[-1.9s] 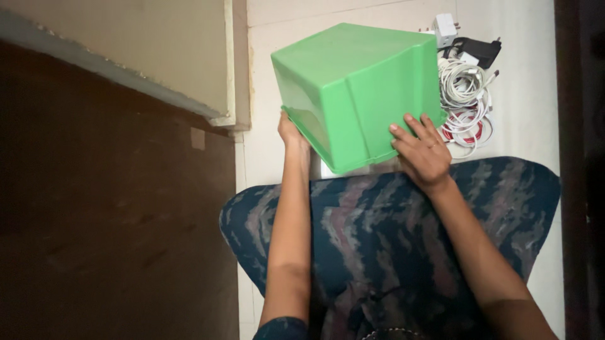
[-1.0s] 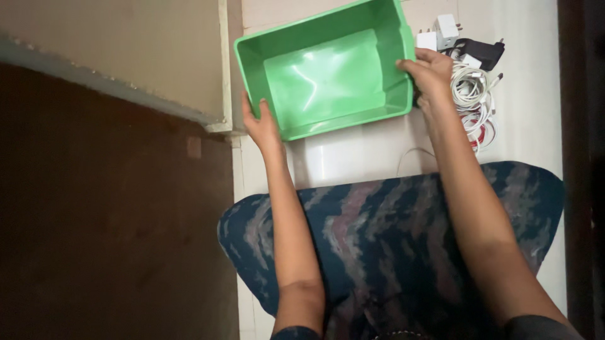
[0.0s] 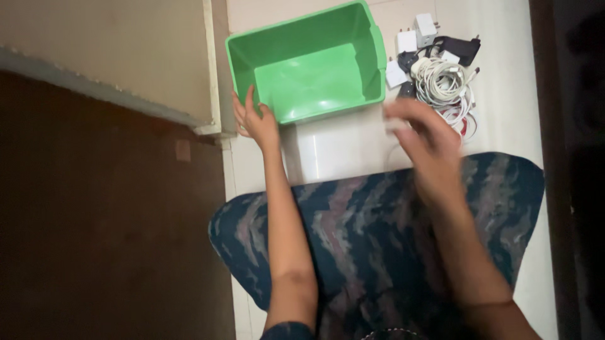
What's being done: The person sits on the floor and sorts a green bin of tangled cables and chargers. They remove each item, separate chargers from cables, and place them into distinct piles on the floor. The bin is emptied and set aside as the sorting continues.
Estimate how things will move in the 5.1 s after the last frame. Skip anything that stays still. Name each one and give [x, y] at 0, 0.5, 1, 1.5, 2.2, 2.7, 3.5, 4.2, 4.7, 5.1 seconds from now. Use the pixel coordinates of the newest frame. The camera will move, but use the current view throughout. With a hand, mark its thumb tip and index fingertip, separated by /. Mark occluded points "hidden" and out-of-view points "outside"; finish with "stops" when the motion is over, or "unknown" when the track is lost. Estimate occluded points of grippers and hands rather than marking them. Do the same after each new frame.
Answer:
thin white USB cable: hidden hidden hidden [478, 79] [392, 103] [353, 133] [343, 132] [353, 129] [348, 134] [334, 129]
left hand: [263, 108]/[252, 87] [272, 123]/[263, 90] [277, 119]/[268, 91] [314, 123]/[320, 101] [346, 121]/[345, 102] [338, 136]/[340, 126] [320, 133]/[321, 120] [323, 131]/[321, 117] [339, 136]/[333, 131] [321, 132]/[316, 126]
right hand: [397, 137]/[394, 120] [402, 236]/[395, 215] [399, 239]/[396, 215] [458, 82]/[475, 66] [404, 104]/[408, 93] [358, 127]/[365, 115] [356, 135]/[355, 118] [373, 130]/[364, 115] [362, 132]/[363, 122] [378, 122]/[379, 120]

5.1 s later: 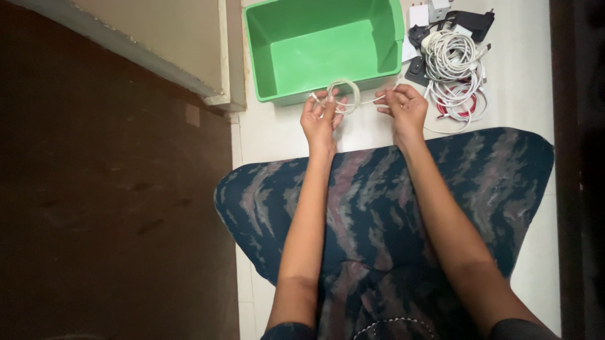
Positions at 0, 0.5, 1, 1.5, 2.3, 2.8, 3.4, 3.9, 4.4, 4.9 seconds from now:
thin white USB cable: [345, 97] [319, 92] [320, 97] [313, 106] [318, 100] [327, 100] [325, 108] [323, 100] [330, 96] [352, 101]
white charger with coiled cable: [456, 93] [456, 93] [456, 93] [450, 90] [467, 35] [468, 28] [467, 38] stops
left hand: [333, 99]/[327, 94] [296, 98]/[293, 90] [281, 99]/[284, 94] [289, 98]/[295, 91] [296, 96]/[302, 87] [306, 98]/[312, 90] [304, 104]/[308, 93] [269, 89]/[279, 89] [272, 86]/[286, 87] [325, 85]/[340, 93]
right hand: [388, 91]/[389, 90] [490, 66]/[492, 62] [536, 69]/[542, 58] [448, 90]/[447, 77] [441, 57]/[442, 44] [454, 52]/[451, 39] [423, 100]/[421, 108] [514, 57]/[501, 68] [494, 58]/[489, 67] [367, 110]/[364, 83]

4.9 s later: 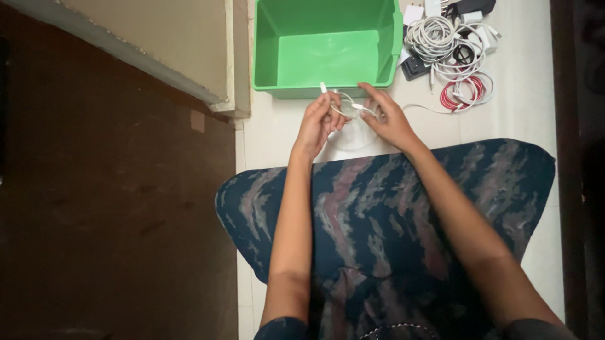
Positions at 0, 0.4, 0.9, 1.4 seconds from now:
thin white USB cable: [349, 110] [351, 115] [358, 109] [338, 105]
left hand: [322, 94]/[337, 103] [346, 107]/[348, 90] [347, 108]/[351, 111] [321, 94]/[330, 95]
right hand: [363, 119]/[361, 92] [362, 121]/[360, 114] [375, 106]/[373, 107] [381, 101]/[377, 103]

